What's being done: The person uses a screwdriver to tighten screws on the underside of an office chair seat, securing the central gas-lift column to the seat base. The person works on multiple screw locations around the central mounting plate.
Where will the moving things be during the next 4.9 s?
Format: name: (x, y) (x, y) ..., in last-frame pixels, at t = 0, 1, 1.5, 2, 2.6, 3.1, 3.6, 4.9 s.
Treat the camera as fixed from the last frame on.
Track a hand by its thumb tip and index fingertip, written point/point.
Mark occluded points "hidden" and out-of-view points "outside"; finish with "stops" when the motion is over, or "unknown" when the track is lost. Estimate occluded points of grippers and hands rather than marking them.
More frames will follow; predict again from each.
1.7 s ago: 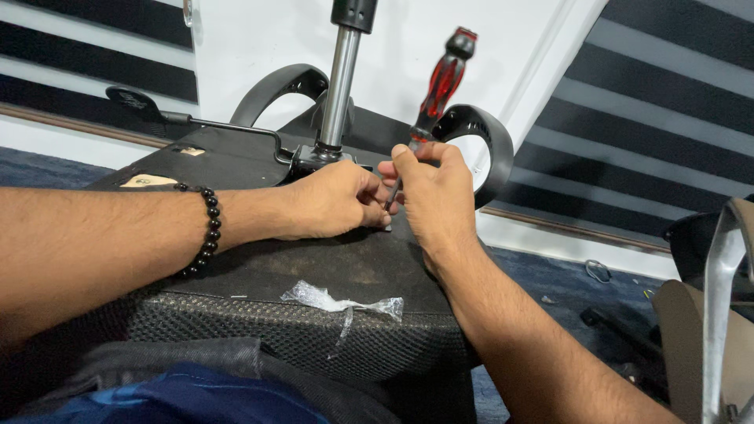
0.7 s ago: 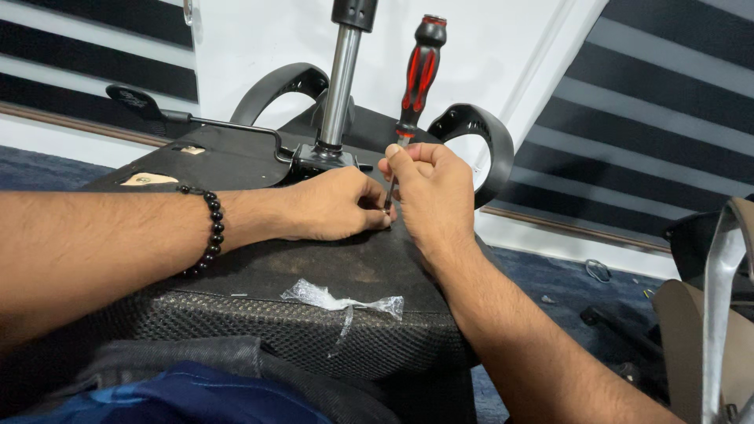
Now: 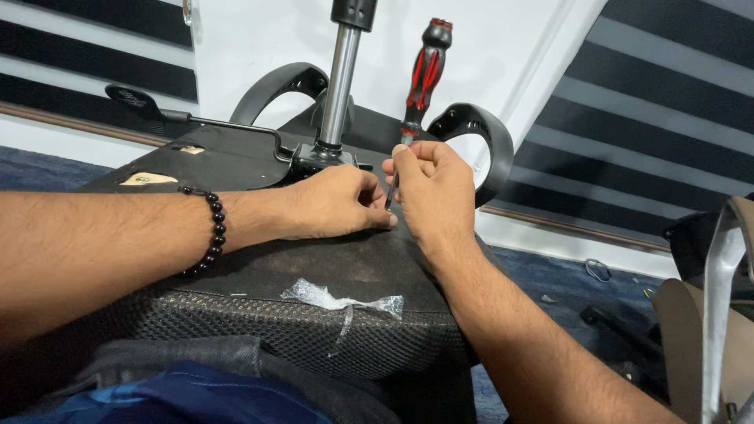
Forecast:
red and black screwdriver: (415, 113) (435, 121) (440, 121) (427, 115) (416, 110) (412, 108) (424, 115) (423, 113)
left hand: (390, 225)/(367, 224) (390, 219)/(390, 218) (388, 222)/(381, 219) (391, 220)/(372, 222) (393, 219)/(373, 221) (390, 216)/(388, 220) (388, 215)/(378, 222) (387, 219)/(369, 216)

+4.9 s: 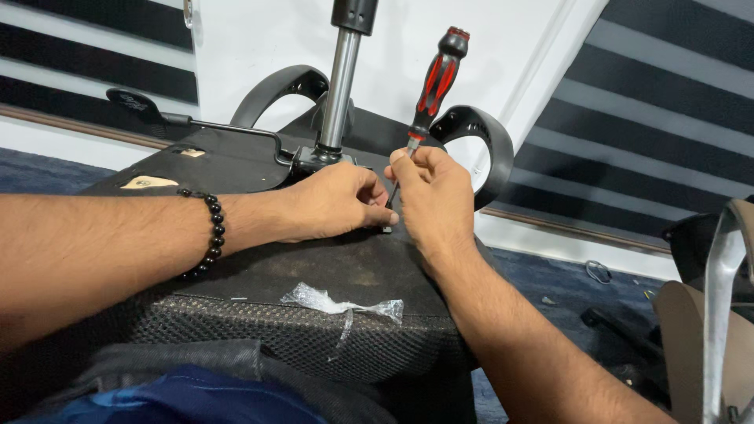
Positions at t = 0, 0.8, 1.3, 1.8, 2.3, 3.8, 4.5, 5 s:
left hand: (388, 222)/(370, 219) (392, 220)/(374, 217) (387, 220)/(395, 219) (390, 225)/(371, 219) (387, 226)/(371, 229) (391, 223)/(379, 223) (390, 226)/(373, 225) (392, 222)/(391, 221)

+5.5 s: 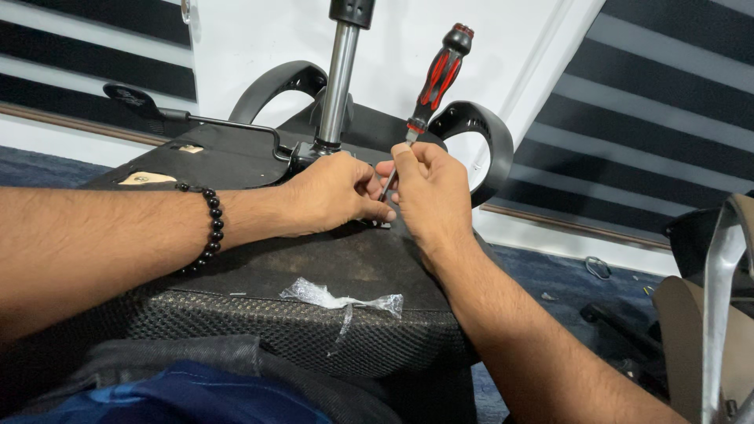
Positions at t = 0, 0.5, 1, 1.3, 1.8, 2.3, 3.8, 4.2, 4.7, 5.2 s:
red and black screwdriver: (423, 112) (426, 110) (418, 107) (410, 119) (445, 115) (468, 116) (408, 136) (405, 135) (410, 126) (398, 148)
left hand: (389, 219)/(360, 216) (390, 216)/(380, 216) (390, 220)/(369, 215) (398, 222)/(380, 207) (383, 212)/(363, 205) (387, 222)/(357, 226) (320, 216)/(323, 214) (347, 236)/(366, 229) (341, 213)/(357, 210) (314, 161)/(325, 184)
right hand: (399, 145)/(390, 158) (400, 145)/(391, 159) (395, 148)/(388, 154) (390, 150)/(383, 165) (419, 141)/(412, 150) (441, 116)/(435, 145) (399, 125)/(398, 157) (396, 126)/(396, 159) (398, 120)/(396, 153) (369, 144)/(374, 164)

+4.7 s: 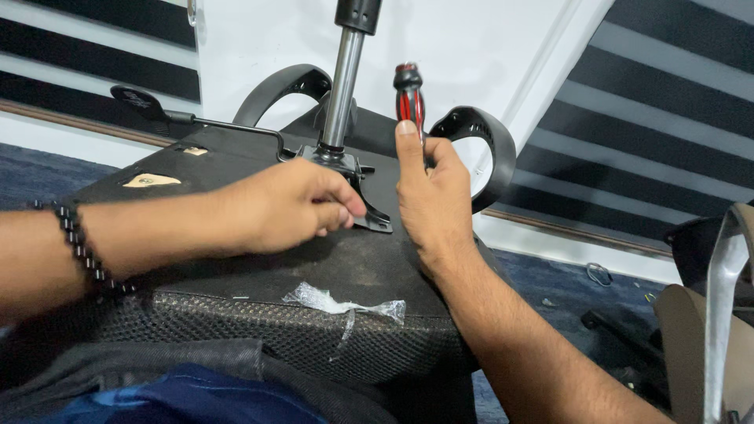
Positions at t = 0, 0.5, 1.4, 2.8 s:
red and black screwdriver: (415, 132) (403, 153) (378, 124) (452, 183)
left hand: (345, 217)/(361, 214) (319, 165)/(329, 188) (284, 172)/(264, 178) (301, 204)/(268, 180)
right hand: (403, 126)/(400, 158) (373, 149)/(378, 169) (358, 135)/(368, 152) (429, 188)/(440, 190)

